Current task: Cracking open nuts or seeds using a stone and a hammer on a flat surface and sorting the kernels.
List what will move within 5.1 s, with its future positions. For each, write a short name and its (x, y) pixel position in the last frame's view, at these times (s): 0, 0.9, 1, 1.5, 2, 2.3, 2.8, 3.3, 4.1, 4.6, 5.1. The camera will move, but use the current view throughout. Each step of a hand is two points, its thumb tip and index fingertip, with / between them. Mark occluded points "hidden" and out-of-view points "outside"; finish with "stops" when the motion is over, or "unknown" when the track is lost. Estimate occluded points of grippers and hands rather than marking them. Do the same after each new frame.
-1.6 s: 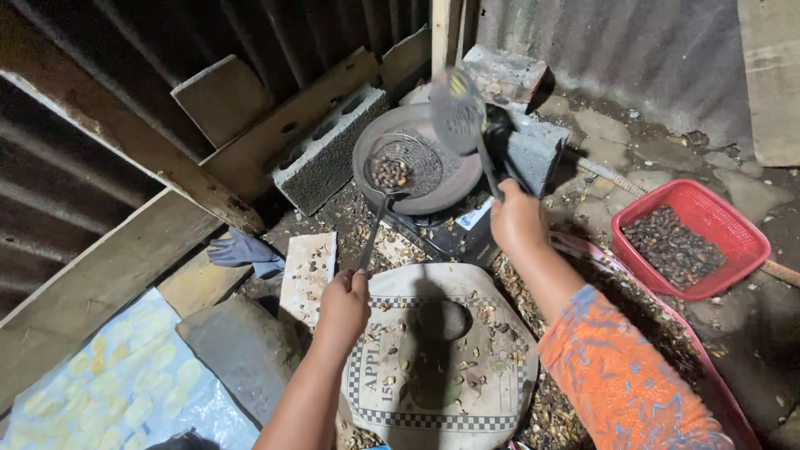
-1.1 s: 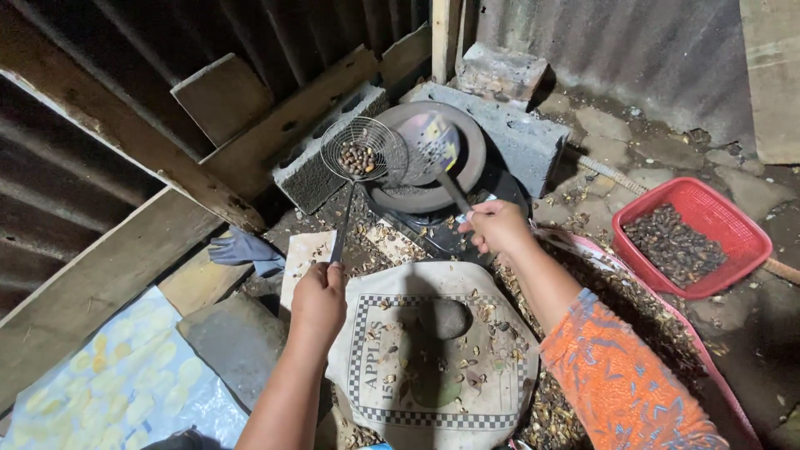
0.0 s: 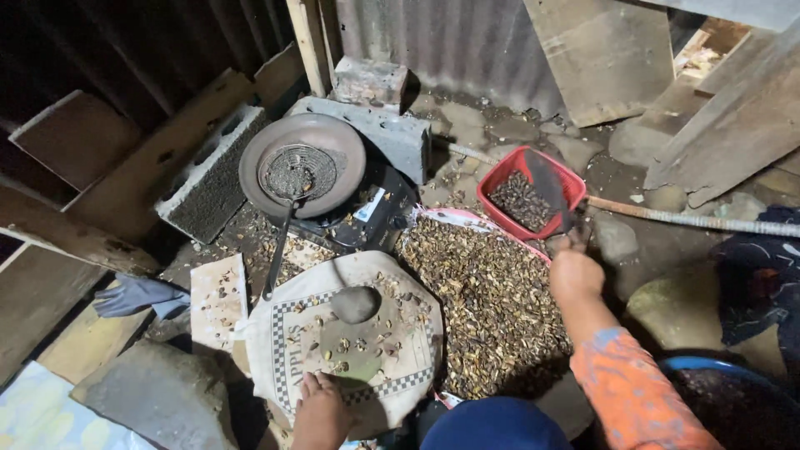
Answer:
wire spider strainer: (294, 205) (294, 205) (294, 205) (294, 205) (294, 205) (297, 196) (271, 176) (260, 153) (256, 145) (299, 184) (302, 187)
perforated metal ladle: (554, 202) (533, 228) (534, 227) (548, 223) (528, 198) (458, 169) (376, 136) (349, 174) (333, 158) (507, 154) (521, 201)
scoop of brown unshelled nuts: hidden (532, 198) (534, 199) (549, 201) (502, 163) (394, 121) (315, 99) (265, 146) (265, 146) (265, 146) hidden
left hand: (357, 420)/(315, 375) (331, 399)/(315, 374) (333, 394)/(315, 371) (334, 394)/(315, 372) (239, 287)/(281, 286) (274, 246)/(293, 254) (231, 253)/(258, 262) (203, 241)/(233, 249) (192, 247)/(229, 251) (285, 263)/(306, 269) (267, 306)/(269, 300)
right hand: (565, 260)/(564, 255) (549, 262)/(545, 259) (548, 266)/(542, 263) (555, 273)/(556, 265) (552, 258)/(549, 249) (499, 218)/(498, 212) (410, 174)/(414, 167) (379, 203)/(378, 196) (365, 201)/(368, 198) (505, 229)/(511, 219) (366, 308)/(372, 314)

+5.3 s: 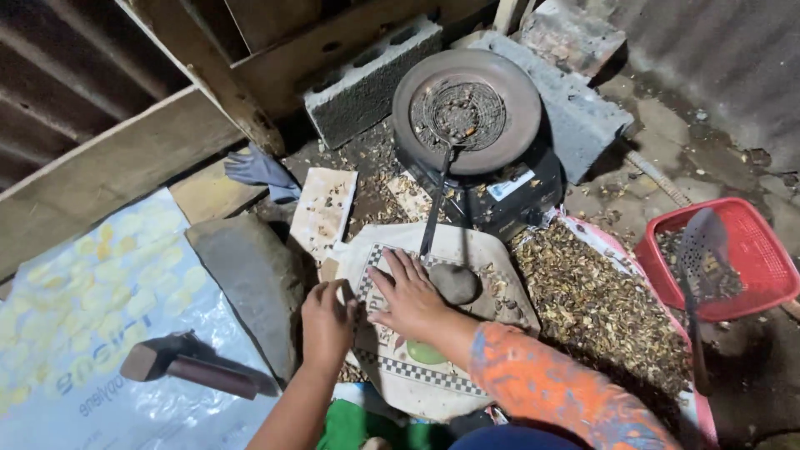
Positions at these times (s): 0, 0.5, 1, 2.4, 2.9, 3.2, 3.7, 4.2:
wire spider strainer: (451, 150) (451, 150) (451, 150) (474, 127) (476, 93) (471, 104) (491, 135) (491, 135)
left hand: (352, 301)/(339, 279) (404, 321)/(409, 307) (412, 308)/(419, 299) (411, 296)/(412, 292) (489, 356)/(534, 344) unknown
right hand: (370, 315)/(371, 268) (504, 304)/(497, 300) (430, 323)/(425, 306) (517, 204)/(514, 184) (534, 196)/(525, 166) (533, 195)/(525, 169) (516, 140)/(520, 149) (450, 118)/(465, 111)

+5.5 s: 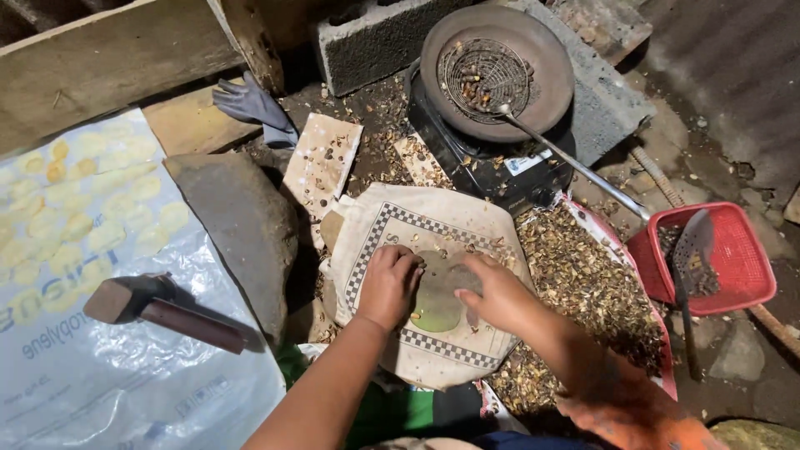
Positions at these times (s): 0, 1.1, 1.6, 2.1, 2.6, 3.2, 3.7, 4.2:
round grey stone: (465, 276) (429, 261) (434, 249) (425, 257) (415, 263) (426, 258) (430, 247) (410, 261)
left hand: (420, 270)/(418, 264) (411, 272)/(408, 254) (402, 264)/(398, 259) (400, 265)/(398, 255) (396, 276)/(396, 254) (411, 262)/(405, 258) (398, 269)/(399, 253) (400, 278)/(386, 252)
right hand: (463, 294)/(450, 263) (432, 272)/(425, 245) (435, 259)/(432, 237) (426, 272)/(429, 247) (417, 278)/(405, 255) (428, 275)/(418, 246) (425, 262)/(426, 235) (414, 276)/(404, 252)

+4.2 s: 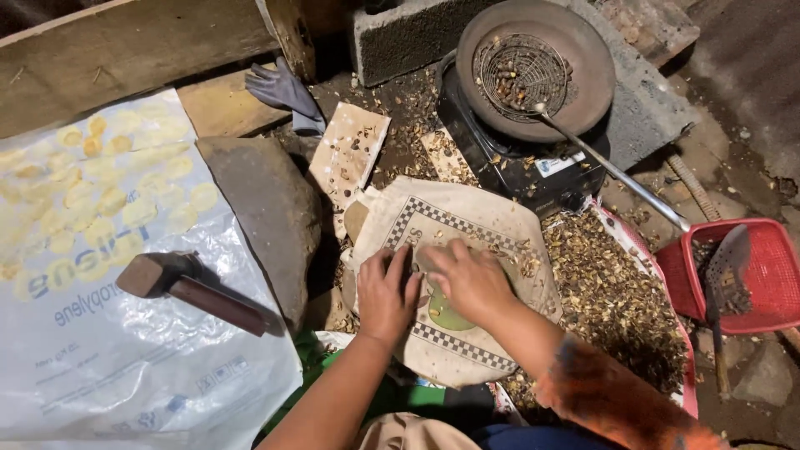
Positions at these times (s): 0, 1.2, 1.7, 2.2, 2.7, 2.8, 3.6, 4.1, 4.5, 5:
round grey stone: (432, 260) (437, 253) (442, 256) (433, 245) (436, 248) (418, 249) (413, 245) (418, 254) (470, 234) (476, 236)
left hand: (420, 276)/(408, 249) (414, 271)/(414, 255) (414, 258)/(411, 253) (406, 268)/(410, 253) (413, 271)/(404, 257) (403, 277)/(399, 262) (393, 270)/(388, 242) (428, 299)/(392, 253) (423, 302)/(389, 254) (452, 300)/(459, 292)
right hand: (434, 275)/(426, 250) (439, 266)/(430, 244) (442, 274)/(433, 248) (433, 262)/(428, 231) (435, 268)/(428, 237) (421, 268)/(413, 241) (415, 264)/(409, 235) (416, 270)/(406, 248) (477, 259)/(468, 234) (469, 296)/(472, 291)

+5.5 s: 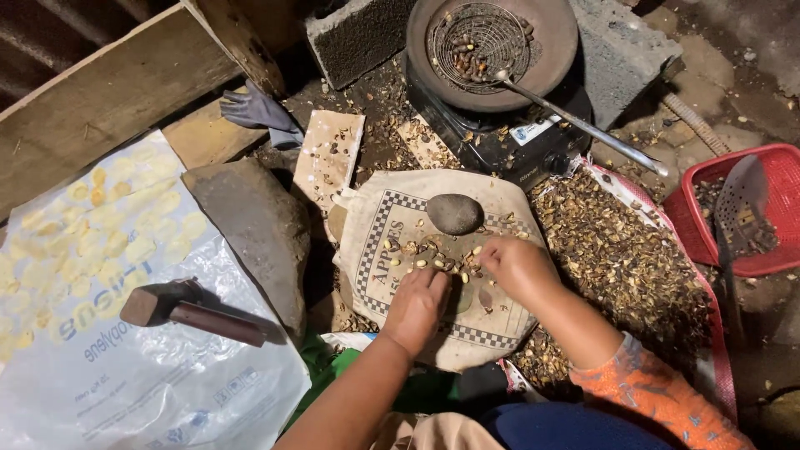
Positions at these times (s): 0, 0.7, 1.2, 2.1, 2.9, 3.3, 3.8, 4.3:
short-handled hammer: (189, 315) (189, 315) (189, 315) (189, 315) (189, 315) (189, 315) (227, 278) (198, 238)
handful of pale kernels: (431, 261) (431, 261) (431, 261) (394, 256) (341, 275) outside (148, 273) (132, 276)
left hand: (445, 288)/(447, 283) (354, 253)/(366, 253) (392, 255)/(384, 244) (401, 272)/(401, 260) (347, 245)/(363, 241) outside/(23, 281) (184, 261)/(182, 259) (168, 271)/(162, 265)
right hand: (483, 264)/(484, 266) (470, 265)/(470, 250) (446, 261)/(444, 255) (420, 278)/(416, 264) (379, 256)/(368, 231) (205, 327)/(228, 283) (222, 299)/(255, 282) (194, 262)/(234, 232)

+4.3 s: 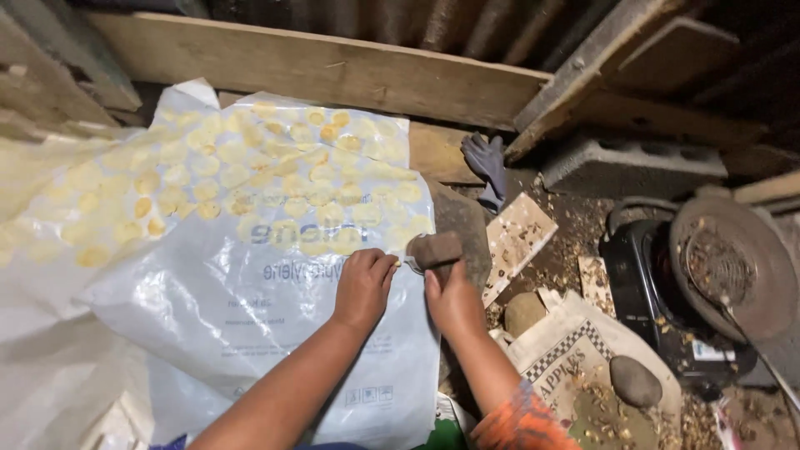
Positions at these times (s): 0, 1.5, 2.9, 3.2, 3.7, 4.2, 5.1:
short-handled hammer: (439, 259) (427, 260) (414, 251) (409, 264) (414, 223) (392, 227) (381, 244)
handful of pale kernels: (394, 262) (356, 273) hidden hidden hidden hidden hidden
left hand: (397, 268)/(396, 260) (360, 277)/(360, 270) (359, 278)/(351, 264) (345, 280)/(345, 269) (366, 255)/(361, 250) (321, 298)/(320, 283) (329, 296)/(335, 284)
right hand: (425, 276)/(458, 269) (414, 277)/(444, 268) (408, 273)/(434, 264) (402, 284)/(427, 278) (398, 247)/(425, 251) (386, 245)/(417, 237) (375, 267)/(403, 256)

